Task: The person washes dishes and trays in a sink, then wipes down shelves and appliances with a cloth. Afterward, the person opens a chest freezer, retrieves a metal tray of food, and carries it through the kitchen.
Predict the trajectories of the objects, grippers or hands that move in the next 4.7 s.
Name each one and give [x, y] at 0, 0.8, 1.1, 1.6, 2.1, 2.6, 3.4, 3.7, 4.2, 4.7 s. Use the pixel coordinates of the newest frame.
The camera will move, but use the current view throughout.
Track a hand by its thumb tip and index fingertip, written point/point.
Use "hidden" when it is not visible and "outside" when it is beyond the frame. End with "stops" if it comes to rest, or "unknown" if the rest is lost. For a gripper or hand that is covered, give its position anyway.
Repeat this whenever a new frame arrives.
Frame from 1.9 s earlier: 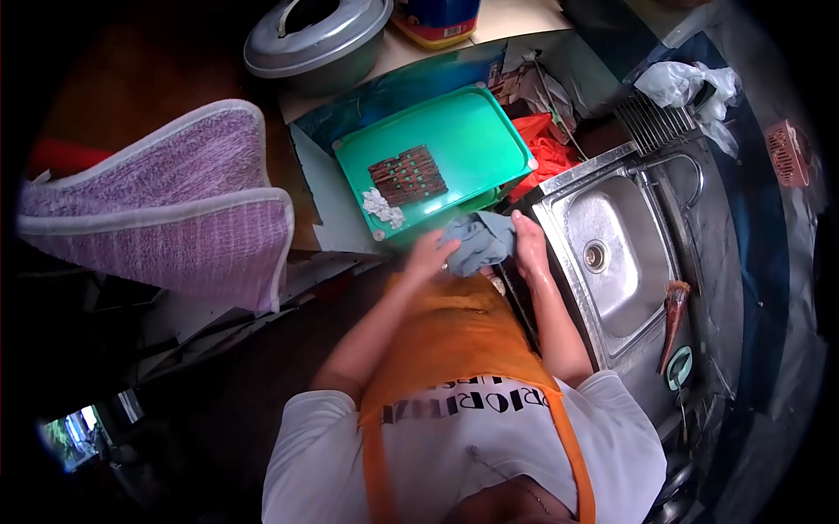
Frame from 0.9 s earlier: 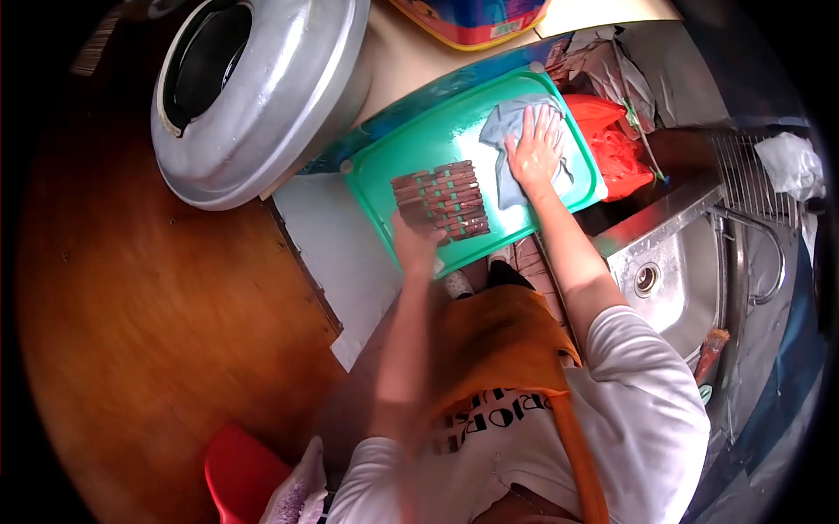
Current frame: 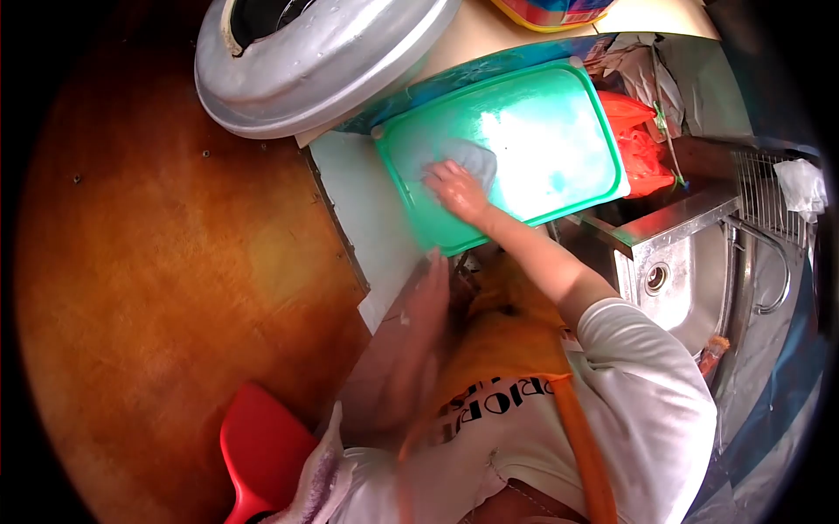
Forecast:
grey-blue cloth: [465, 168] [480, 231] [458, 236] [551, 199] [553, 138] [479, 114] [591, 98] [617, 153] [589, 190] [478, 132]
crumpled white tissue: hidden hidden hidden hidden hidden hidden [419, 324] [418, 322] [419, 316] [444, 299]
left hand: [432, 289]/[440, 260] [426, 296]/[426, 267] [423, 317]/[430, 294] [437, 307]/[454, 292] [460, 291]/[442, 262] [451, 288]/[449, 280] [457, 291]/[452, 268] [459, 292]/[442, 262] [459, 289]/[449, 265] [449, 301]/[446, 282]
right hand: [433, 184]/[426, 167] [474, 222]/[476, 221] [451, 262]/[440, 251] [504, 246]/[503, 229] [526, 167]/[538, 141] [483, 138]/[474, 104] [601, 128]/[609, 120] [624, 153]/[629, 152] [570, 225]/[570, 219] [501, 131]/[500, 108]

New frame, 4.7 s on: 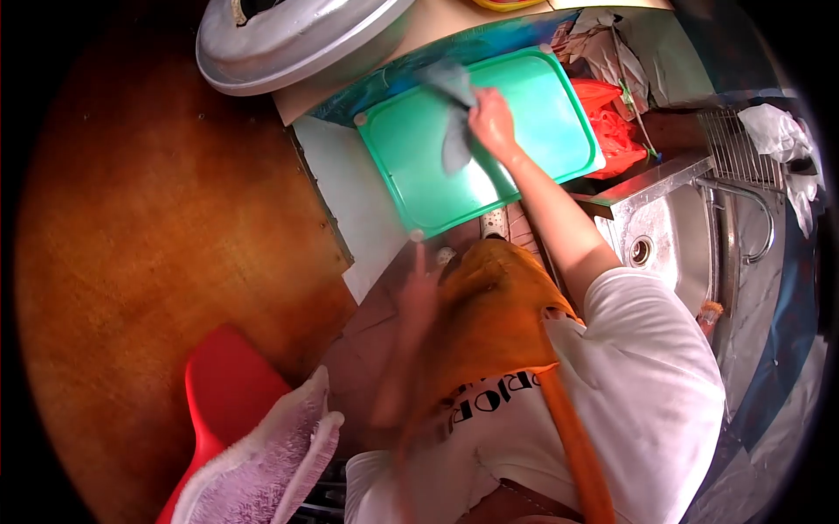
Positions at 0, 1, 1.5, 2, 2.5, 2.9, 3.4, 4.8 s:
grey-blue cloth: [452, 111] [546, 257] [553, 332] [553, 303] [518, 215] hidden hidden [474, 191]
brown woven wooden trivet: hidden [443, 168] [428, 136] [401, 133] stops
crumpled white tissue: [428, 283] [473, 245] [496, 173] [517, 102] [517, 102] hidden hidden hidden
stack of pale green square dishes: hidden hidden [512, 211] [497, 205] [488, 201] [475, 285] [476, 307] [469, 248]
left hand: [435, 282]/[430, 263] [477, 215]/[476, 206] [469, 162]/[476, 140] [555, 210]/[554, 203] [473, 196]/[471, 195] [466, 297]/[464, 289] [472, 324]/[467, 317] [457, 258]/[456, 248]
right hand: [473, 109]/[471, 88] [556, 272]/[549, 260] [557, 334]/[554, 325] [555, 323]/[554, 304] [529, 221]/[527, 204] [475, 184]/[476, 174] [489, 185]/[483, 177] [495, 213]/[487, 208]

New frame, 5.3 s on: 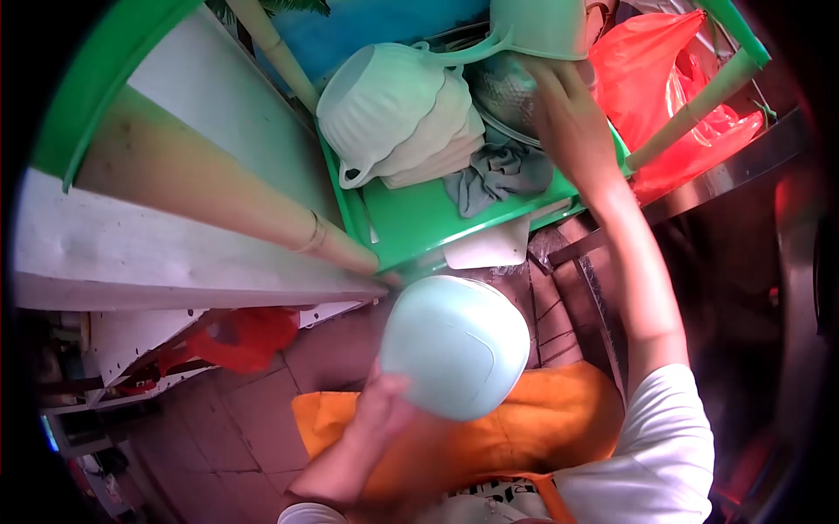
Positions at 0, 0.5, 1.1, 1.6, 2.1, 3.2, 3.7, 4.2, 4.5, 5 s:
grey-blue cloth: [496, 177] [424, 198] [451, 217] [456, 215] [573, 175] hidden hidden [496, 182] [603, 184] [490, 185]
stack of pale green square dishes: [454, 346] [483, 368] [451, 349] [464, 357] [423, 177] [373, 119] [357, 106] [355, 109] [374, 117] [401, 142]
stack of white scalloped bowls: [396, 114] [396, 114] [396, 114] [396, 114] [396, 114] [434, 92] [428, 96] [433, 98] [437, 97] [400, 75]
left hand: [406, 378]/[419, 333] [443, 395]/[446, 349] [405, 382]/[414, 339] [420, 387]/[433, 335] [412, 234]/[393, 190] [373, 151]/[371, 135] [355, 134]/[365, 127] [353, 136]/[362, 129] [375, 145]/[370, 134] [407, 185]/[388, 162]
right hand: [539, 100]/[527, 68] [386, 234]/[367, 210] [473, 221]/[453, 216] [470, 253]/[459, 231] [565, 181]/[581, 188] [407, 163]/[396, 143] [394, 224]/[375, 207] [519, 185]/[514, 186] [521, 152]/[536, 139] [479, 152]/[477, 153]

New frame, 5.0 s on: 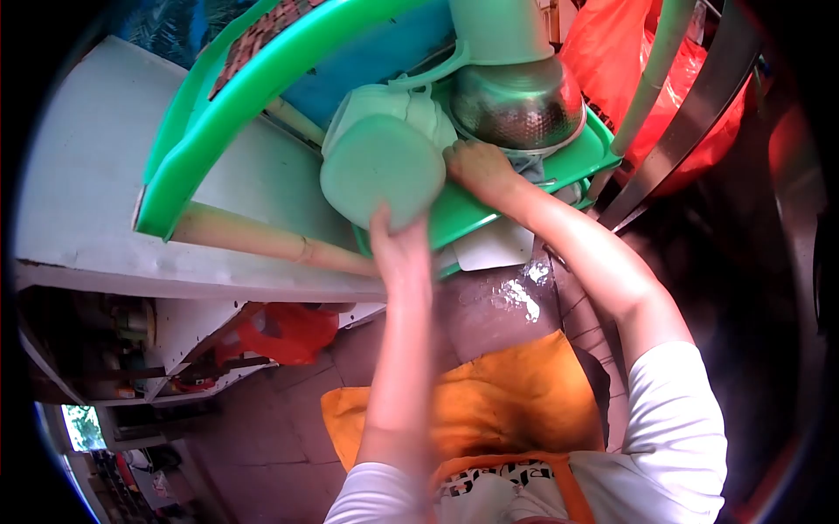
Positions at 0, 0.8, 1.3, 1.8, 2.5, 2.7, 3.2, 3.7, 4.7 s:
grey-blue cloth: [527, 166] [527, 166] [527, 166] [527, 166] [376, 223] [426, 214] [565, 160] [380, 260] [568, 317]
stack of pale green square dishes: [383, 172] [487, 317] [454, 313] [459, 306] [491, 335] [481, 335] [479, 333] [481, 333] [473, 193]
stack of white scalloped bowls: [391, 107] [374, 147] [373, 144] [373, 142] [386, 145] stops
small metal spoon: hidden hidden hidden hidden [440, 205] [440, 205] hidden hidden [554, 308]
left hand: [384, 207]/[377, 188] [451, 346]/[456, 308] [416, 347]/[422, 313] [423, 334]/[430, 305] [456, 358]/[461, 326] [448, 358]/[453, 327] [444, 357]/[449, 328] [448, 352]/[453, 324] [445, 218]/[472, 212]
right hand: [460, 166]/[461, 166] [414, 170]/[337, 152] [417, 178]/[357, 144] [408, 140]/[358, 143] [381, 256]/[378, 246] [440, 228]/[452, 223] [551, 162]/[577, 158] [390, 275]/[390, 268] [580, 307]/[575, 303]

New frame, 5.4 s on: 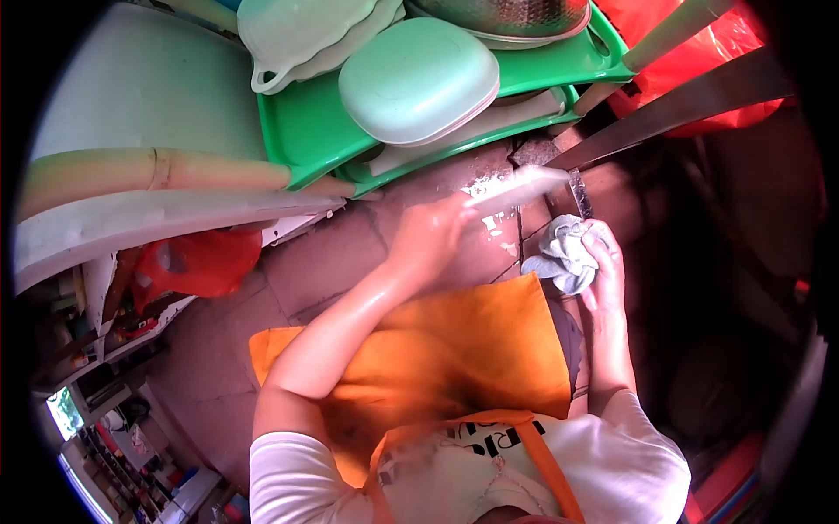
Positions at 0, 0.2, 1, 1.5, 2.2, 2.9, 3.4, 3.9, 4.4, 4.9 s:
grey-blue cloth: [564, 254] [553, 248] [498, 216] [465, 198] hidden hidden hidden [506, 238] [540, 121] [378, 169]
small white cutting board: [514, 191] [498, 189] [421, 179] [380, 177] [455, 166] [445, 164] [390, 109] hidden hidden hidden
long white roll: [472, 131] [472, 131] [472, 131] [472, 131] [472, 131] [472, 131] [472, 131] [472, 131] [454, 159] [387, 288]
left hand: [464, 219]/[463, 209] [411, 207]/[420, 199] [396, 197]/[394, 180] [383, 185]/[384, 179] [329, 79]/[343, 73] [326, 98]/[319, 93] [374, 133]/[361, 116] [433, 170]/[423, 125] [403, 208]/[394, 174] [359, 324]/[352, 295]
right hand: [588, 235]/[579, 225] [534, 245]/[542, 217] [396, 154]/[401, 150] [403, 207]/[403, 205] [475, 202]/[477, 200] [468, 198]/[470, 196] [400, 117]/[402, 122] [513, 211]/[501, 208] [534, 145]/[536, 125] [367, 206]/[374, 184]

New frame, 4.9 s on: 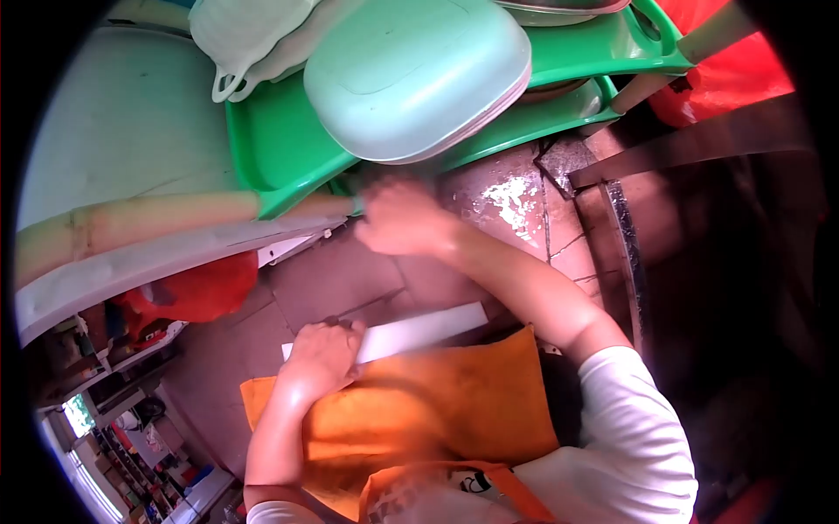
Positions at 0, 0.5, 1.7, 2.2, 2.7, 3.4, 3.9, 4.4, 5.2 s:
grey-blue cloth: [380, 181] [500, 147] [386, 228] [646, 238] [645, 405] outside outside [629, 430] outside
long white roll: [387, 337] [388, 336] [410, 315] [513, 183] [528, 130] [530, 142] stops
left hand: [360, 365]/[352, 332] [361, 359]/[352, 333] [380, 337]/[379, 309] [410, 244]/[413, 186] [454, 169]/[449, 122] [358, 511]/[370, 492] outside outside/[435, 522] outside
right hand: [367, 227]/[376, 199] [498, 139]/[513, 142] [377, 203]/[369, 200] [665, 200]/[671, 193] [638, 423]/[656, 404] outside outside [630, 456]/[630, 452] outside

